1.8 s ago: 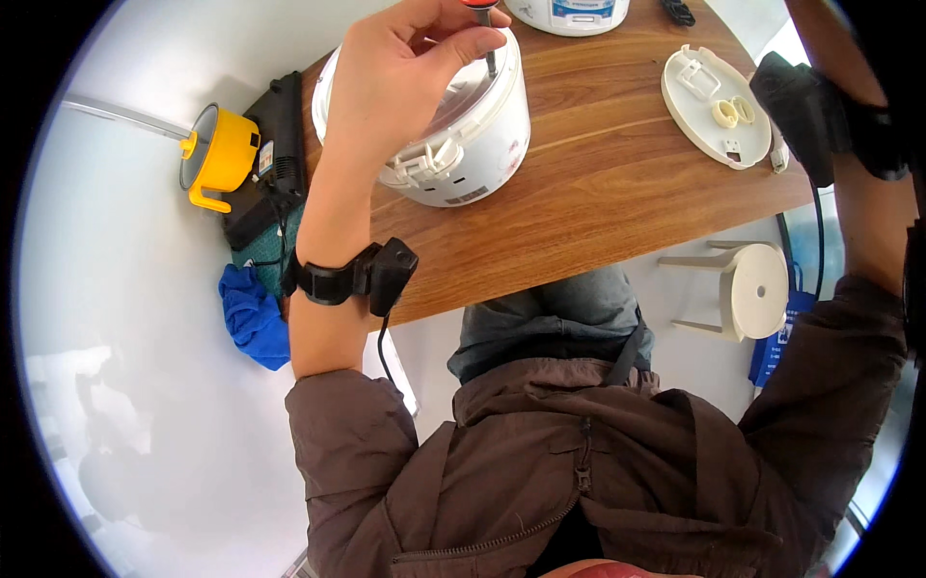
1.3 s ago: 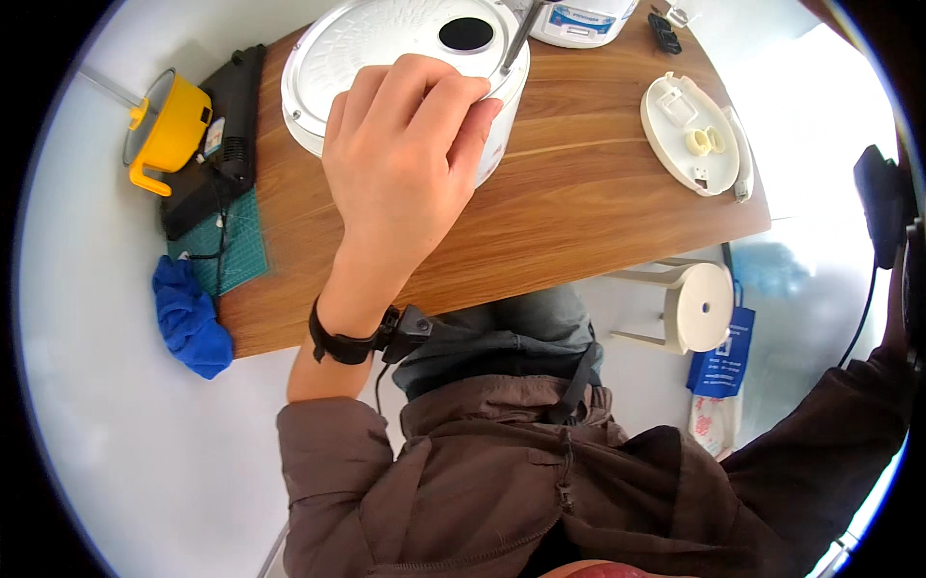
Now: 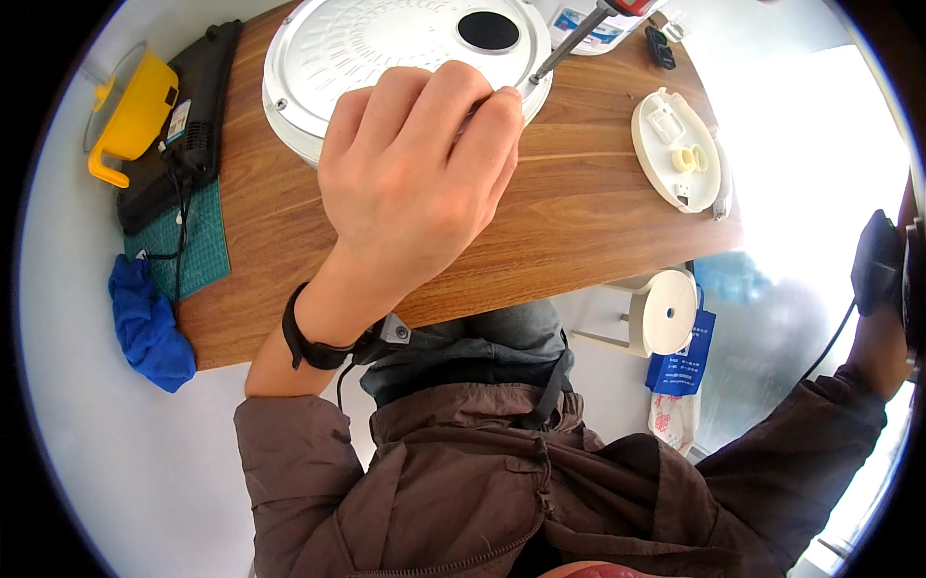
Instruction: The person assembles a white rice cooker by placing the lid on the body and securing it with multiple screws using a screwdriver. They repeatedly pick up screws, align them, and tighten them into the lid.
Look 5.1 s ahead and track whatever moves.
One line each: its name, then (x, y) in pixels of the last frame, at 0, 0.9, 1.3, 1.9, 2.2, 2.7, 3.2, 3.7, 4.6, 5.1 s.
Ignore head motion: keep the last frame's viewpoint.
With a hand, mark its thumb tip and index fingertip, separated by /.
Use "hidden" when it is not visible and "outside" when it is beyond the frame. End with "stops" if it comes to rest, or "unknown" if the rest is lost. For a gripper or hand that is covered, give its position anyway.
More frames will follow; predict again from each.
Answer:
red and white striped screwdriver: (605, 12) (601, 20) (570, 29) (553, 31) (566, 33) (628, 4) (673, 179) (676, 226) (662, 233) (659, 227)
left hand: (490, 114)/(508, 102) (491, 112)/(509, 105) (490, 112)/(507, 105) (493, 115)/(501, 111) (496, 112)/(504, 110) (487, 111)/(503, 102) (600, 218)/(618, 198) (613, 93)/(620, 87) (634, 152)/(626, 133) (631, 137)/(631, 130)
right hand: (874, 290)/(879, 251) (872, 276)/(877, 238) (868, 273)/(872, 236) (865, 258)/(867, 221) (857, 220)/(857, 175) unknown

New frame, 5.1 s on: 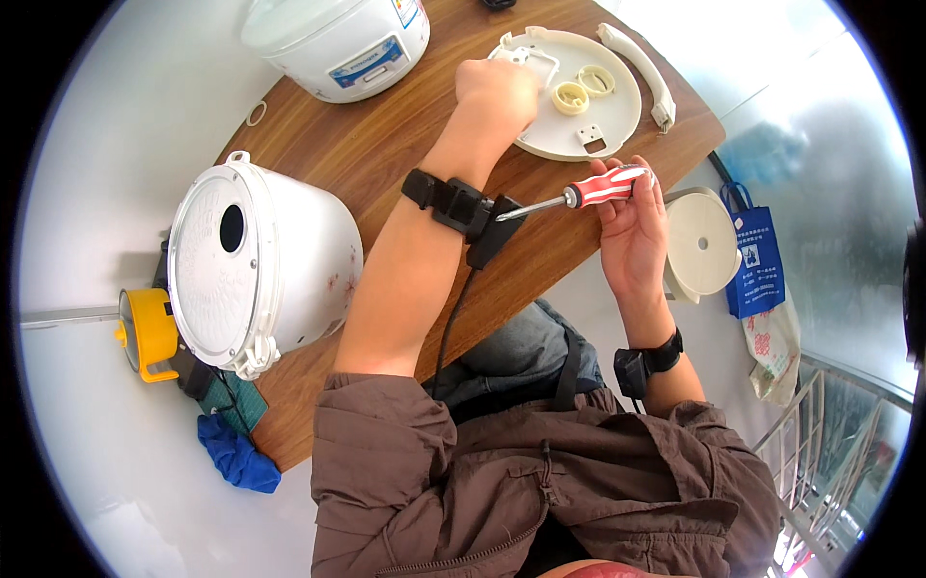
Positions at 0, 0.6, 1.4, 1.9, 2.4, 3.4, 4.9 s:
red and white striped screwdriver: (586, 192) (588, 191) (614, 170) (618, 164) (604, 119) (570, 120) (138, 168)
small metal screw: hidden hidden hidden hidden (477, 83) (417, 86) (252, 151)
left hand: (507, 112)/(509, 101) (511, 103)/(509, 103) (541, 92)/(540, 90) (544, 90)/(546, 89) (447, 84)/(440, 73) (395, 91)/(389, 80) (241, 151)/(239, 144)
right hand: (651, 178)/(635, 159) (648, 177)/(633, 155) (666, 167)/(637, 148) (668, 165)/(637, 148) (674, 150)/(640, 122) (655, 157)/(639, 137) unknown

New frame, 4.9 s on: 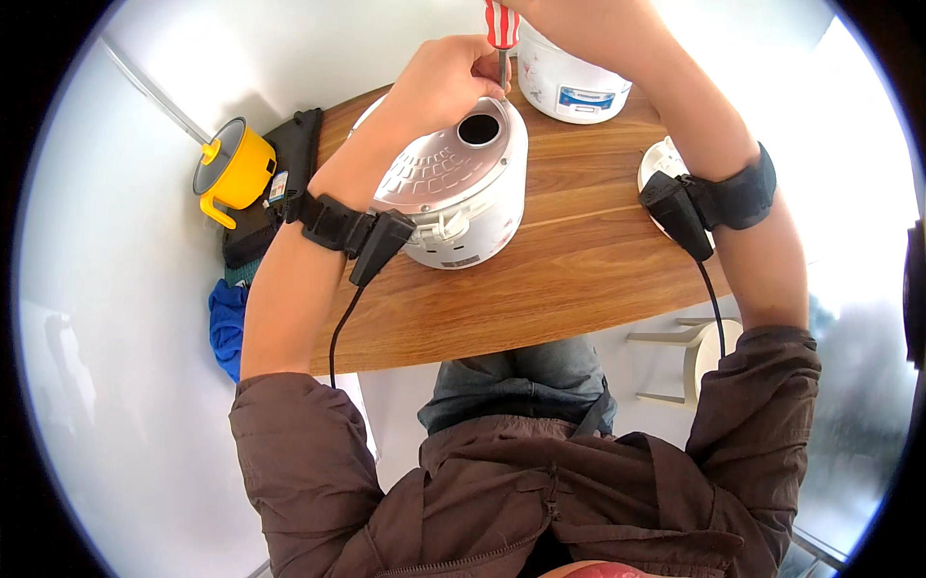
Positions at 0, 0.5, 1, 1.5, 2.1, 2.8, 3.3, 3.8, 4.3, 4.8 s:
red and white striped screwdriver: (502, 29) (507, 38) (499, 46) (507, 54) (506, 63) (506, 74) (495, 79) (507, 77) (519, 75) (506, 78)
left hand: (495, 87)/(497, 81) (497, 87)/(501, 79) (496, 92)/(504, 84) (498, 91)/(510, 85) (492, 101)/(501, 90) (494, 99)/(502, 89) (483, 103)/(490, 93) (500, 98)/(507, 88) (506, 94)/(516, 84) (493, 95)/(502, 85)

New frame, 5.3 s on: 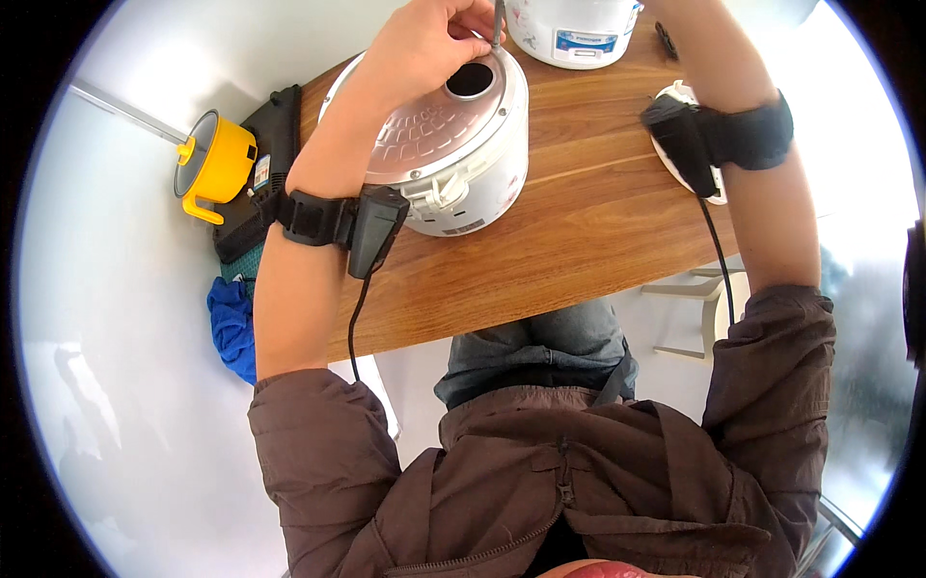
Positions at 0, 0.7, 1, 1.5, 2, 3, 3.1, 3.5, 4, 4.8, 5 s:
red and white striped screwdriver: (499, 19) outside outside outside outside outside outside outside outside outside outside
left hand: (485, 48)/(492, 34) (469, 57)/(482, 42) (474, 58)/(476, 51) (477, 44)/(470, 34) (497, 51)/(493, 48) (506, 48)/(500, 43) (504, 48)/(500, 42) (501, 49)/(497, 43) (504, 49)/(498, 44) (504, 47)/(506, 39) (496, 42)/(500, 31)

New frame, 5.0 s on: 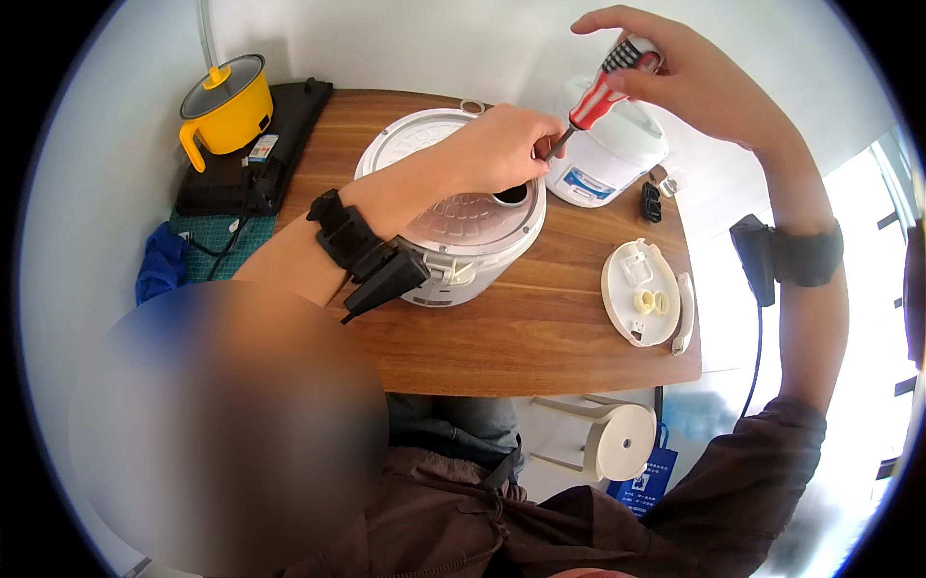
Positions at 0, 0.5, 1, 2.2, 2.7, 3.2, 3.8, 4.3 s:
red and white striped screwdriver: (596, 98) (712, 110) (719, 252) (715, 266) (629, 277) (632, 271) (635, 278) (651, 286)
small metal screw: hidden hidden hidden hidden (606, 205) (615, 195) (616, 204) (623, 217)
left hand: (545, 164)/(551, 155) (555, 127)/(560, 105) (561, 284)/(566, 281) (620, 295)/(619, 294) (603, 202)/(608, 192) (608, 196)/(615, 182) (610, 199)/(620, 196) (619, 220)/(625, 212)
right hand: (627, 80)/(606, 47) (757, 129)/(770, 99) (723, 273)/(718, 242) (708, 293)/(703, 267) (642, 311)/(651, 304) (646, 308)/(655, 300) (647, 313)/(659, 304) (664, 321)/(678, 313)

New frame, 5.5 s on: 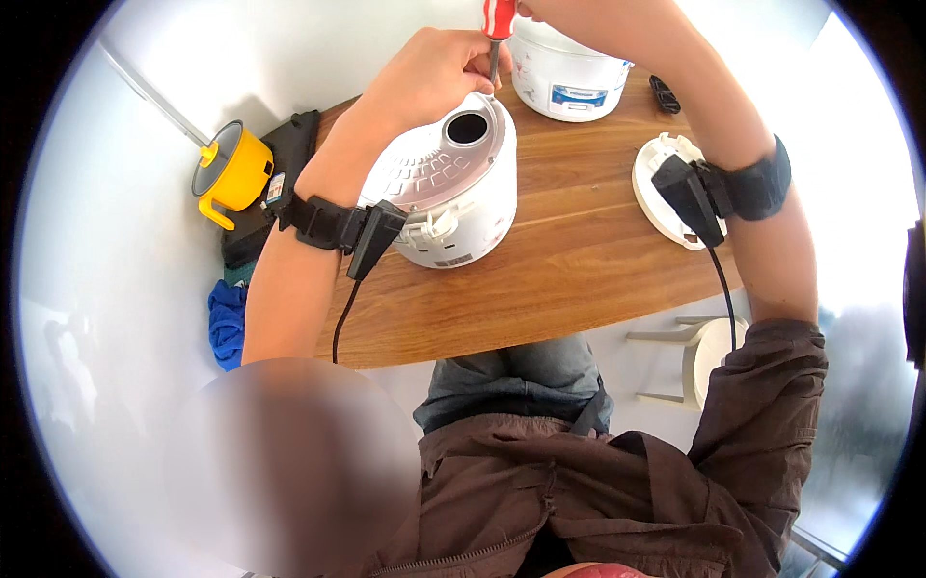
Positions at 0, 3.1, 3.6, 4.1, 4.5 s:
red and white striped screwdriver: (498, 23) hidden (524, 58) (522, 61) (530, 39)
left hand: (490, 82)/(501, 71) (343, 96)/(386, 86) (344, 98)/(385, 88) (345, 98)/(387, 88) (351, 100)/(389, 92)

